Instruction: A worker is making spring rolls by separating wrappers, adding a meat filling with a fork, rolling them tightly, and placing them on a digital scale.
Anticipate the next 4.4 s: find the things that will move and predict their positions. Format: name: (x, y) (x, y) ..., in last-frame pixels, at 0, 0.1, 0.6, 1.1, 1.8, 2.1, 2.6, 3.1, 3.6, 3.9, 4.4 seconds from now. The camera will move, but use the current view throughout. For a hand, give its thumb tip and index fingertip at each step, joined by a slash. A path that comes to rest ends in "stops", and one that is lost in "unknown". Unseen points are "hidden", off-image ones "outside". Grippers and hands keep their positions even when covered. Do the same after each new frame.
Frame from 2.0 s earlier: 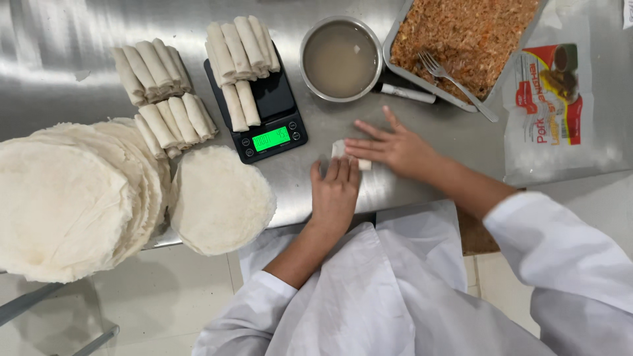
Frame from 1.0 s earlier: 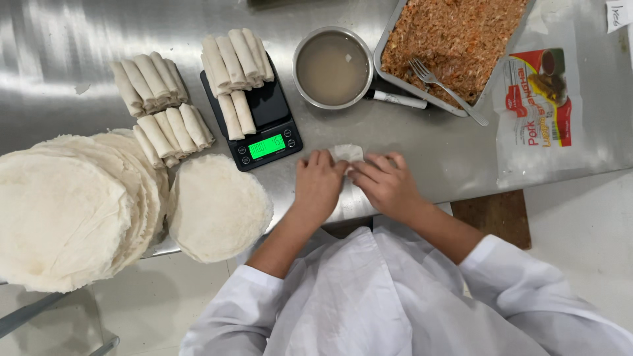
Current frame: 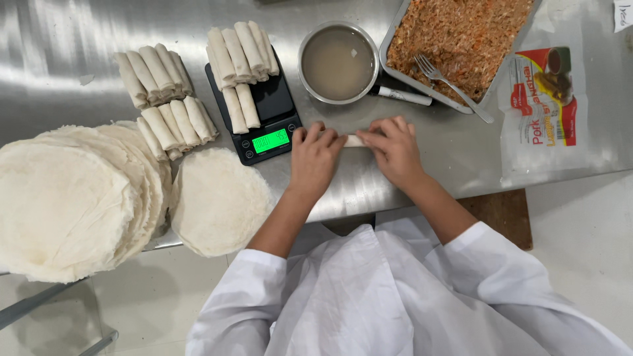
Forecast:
white spring roll: (352, 140) (353, 139) (304, 151) (260, 101) stops
small stack of round wrappers: (222, 202) (222, 202) (222, 202) (222, 199) (324, 216) (372, 177) (370, 168) (370, 174) (369, 165) (369, 164) (379, 166)
left hand: (339, 143)/(344, 141) (342, 148)/(347, 138) (299, 168)/(291, 153) (273, 202)/(261, 192) (335, 250)/(329, 234) (297, 195)/(321, 193) (336, 201)/(338, 197) (323, 180)/(326, 167) (335, 196)/(337, 189) (323, 185)/(324, 180) (351, 186)/(350, 185)
right hand: (365, 141)/(357, 134) (362, 148)/(357, 132) (306, 155)/(303, 123) (271, 124)/(263, 108) (347, 173)/(307, 176) (413, 160)/(390, 145) (340, 209)/(339, 191) (423, 187)/(405, 177) (340, 202)/(336, 191) (340, 208)/(339, 206) (360, 179)/(355, 178)

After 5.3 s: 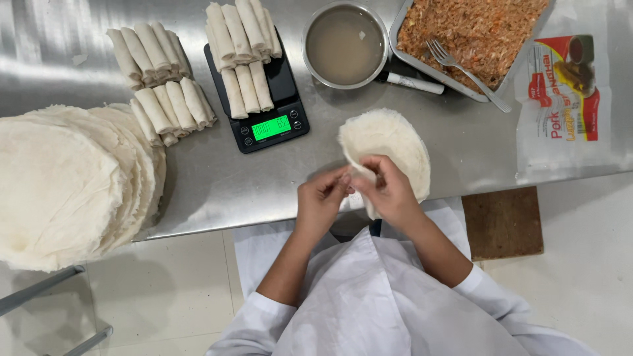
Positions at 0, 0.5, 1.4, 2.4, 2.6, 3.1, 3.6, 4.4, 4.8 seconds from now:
small stack of round wrappers: (386, 160) (376, 170) (378, 162) (243, 191) stops
thin wrapper / spring roll: hidden (330, 177) (310, 187) (361, 214) (363, 160) (371, 155) (362, 161) stops
metal fork: (469, 74) (469, 74) (469, 74) (469, 74) (469, 74) (469, 74) (504, 67) (524, 90) (397, 186)
left hand: (349, 179)/(352, 167) (332, 170)/(325, 155) (301, 171)/(307, 170) (332, 211)/(326, 203) (316, 163)/(337, 150) (342, 197)/(359, 178) (376, 196)/(396, 185) (363, 208)/(371, 200) (358, 210)/(356, 207)
right hand: (353, 179)/(362, 162) (375, 172)/(372, 177) (421, 140)/(408, 146) (378, 194)/(378, 191) (408, 143)/(400, 138) (502, 117)/(502, 99) (544, 84)/(531, 76) (524, 87)/(535, 90) (410, 187)/(405, 189)

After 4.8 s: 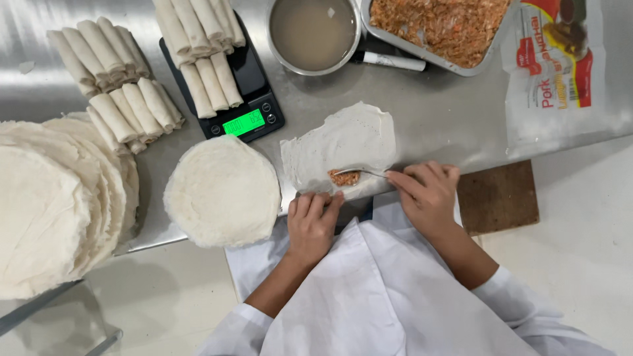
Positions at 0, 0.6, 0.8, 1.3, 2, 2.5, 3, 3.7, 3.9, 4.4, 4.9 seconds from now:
thin wrapper / spring roll: (338, 151) (342, 150) (343, 143) (343, 144) (355, 138) (344, 144) (346, 130) stops
metal fork: (378, 174) (490, 54) (496, 64) stops
left hand: (342, 200)/(340, 198) (350, 170)/(343, 167) (347, 152)/(342, 144) (321, 158)/(325, 141) (339, 163)/(352, 152) (331, 170)/(342, 167) (332, 138)/(342, 139) (345, 149)/(352, 134) (345, 147)/(353, 134) (344, 143)/(352, 132) (336, 142)/(342, 138)
right hand: (393, 173)/(388, 175) (516, 56)/(503, 56) (393, 127)/(390, 129) (366, 150)/(362, 146) (376, 160)/(372, 146) (353, 165)/(347, 155) (356, 131)/(355, 130) (389, 103)/(344, 93) (366, 108)/(336, 105) (390, 120)/(365, 104) (357, 144)/(354, 139)

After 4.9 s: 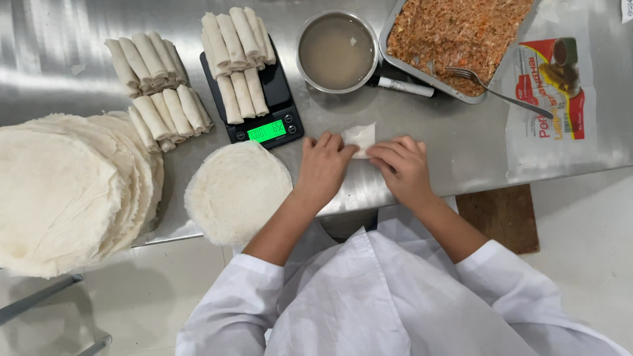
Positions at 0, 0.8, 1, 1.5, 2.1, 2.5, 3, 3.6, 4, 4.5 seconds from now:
small stack of round wrappers: (238, 193) (238, 193) (238, 193) (238, 193) (238, 193) (238, 193) (237, 191) (364, 164) (365, 155) (364, 153)
thin wrapper / spring roll: (359, 144) (360, 144) (362, 144) (362, 156) (323, 157) (265, 85) stops
left hand: (350, 155)/(356, 151) (346, 139)/(349, 141) (352, 146)/(355, 145) (347, 163)/(353, 154) (322, 175)/(307, 152) (321, 196)/(324, 183) (281, 195)/(275, 189) (301, 195)/(318, 189) (315, 179)/(322, 177) (327, 190)/(329, 188)
right hand: (370, 157)/(367, 152) (377, 137)/(373, 137) (381, 146)/(369, 142) (375, 158)/(364, 148) (330, 154)/(327, 128) (268, 104)/(269, 90) (280, 126)/(271, 96) (449, 140)/(418, 117) (367, 186)/(368, 166) (341, 199)/(333, 190)

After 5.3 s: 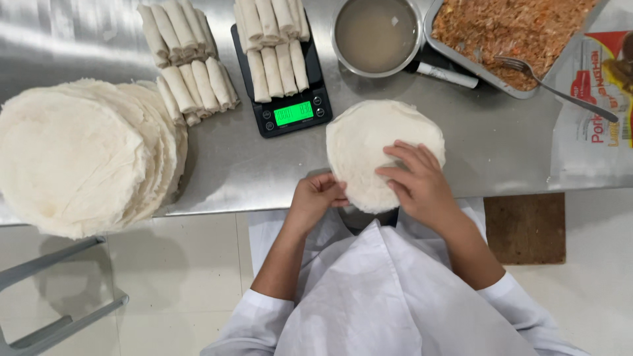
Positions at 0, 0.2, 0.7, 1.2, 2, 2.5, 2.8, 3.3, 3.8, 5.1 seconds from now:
small stack of round wrappers: (385, 154) (387, 155) (398, 157) (402, 158) (406, 160) (402, 169) (402, 171) (405, 169) (400, 168) (405, 164)
left hand: (348, 185)/(349, 179) (333, 174)/(336, 170) (361, 175)/(366, 179) (354, 179)/(357, 186) (367, 181)/(368, 170) (350, 174)/(351, 163) (361, 177)/(362, 173) (349, 186)/(361, 155) (358, 181)/(375, 160) (362, 168)/(365, 144)
right hand: (391, 182)/(378, 172) (390, 181)/(379, 172) (371, 177)/(369, 174) (373, 177)/(372, 177) (360, 186)/(367, 155) (374, 180)/(362, 173) (369, 181)/(363, 153) (397, 150)/(395, 152) (373, 174)/(385, 167) (400, 160)/(385, 144)

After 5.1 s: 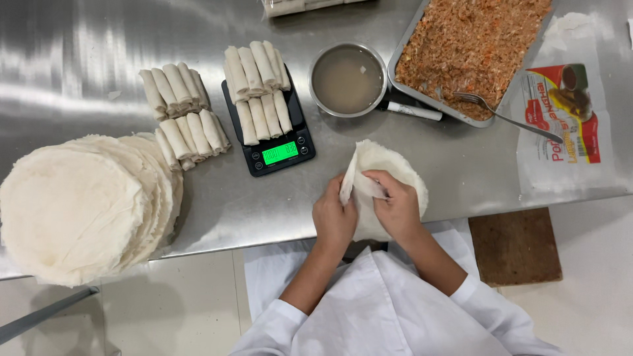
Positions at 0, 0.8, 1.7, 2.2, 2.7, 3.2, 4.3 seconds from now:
small stack of round wrappers: (386, 190) (247, 213) stops
thin round wrapper: (368, 188) (406, 185) (356, 188) (361, 188) stops
metal fork: (506, 119) (506, 119) (506, 119) (500, 113) (484, 133) (478, 143) (477, 115)
left hand: (346, 196)/(347, 174) (276, 196)/(264, 180) (338, 218)/(340, 216) (365, 229)/(372, 236) (364, 217)/(373, 224) (364, 222)/(368, 220) (363, 224)/(371, 221)
right hand: (379, 187)/(363, 173) (432, 170)/(414, 176) (407, 174)/(415, 147) (487, 131)/(495, 113) (499, 133)/(503, 118) (475, 151)/(481, 154) (555, 100)/(550, 96)

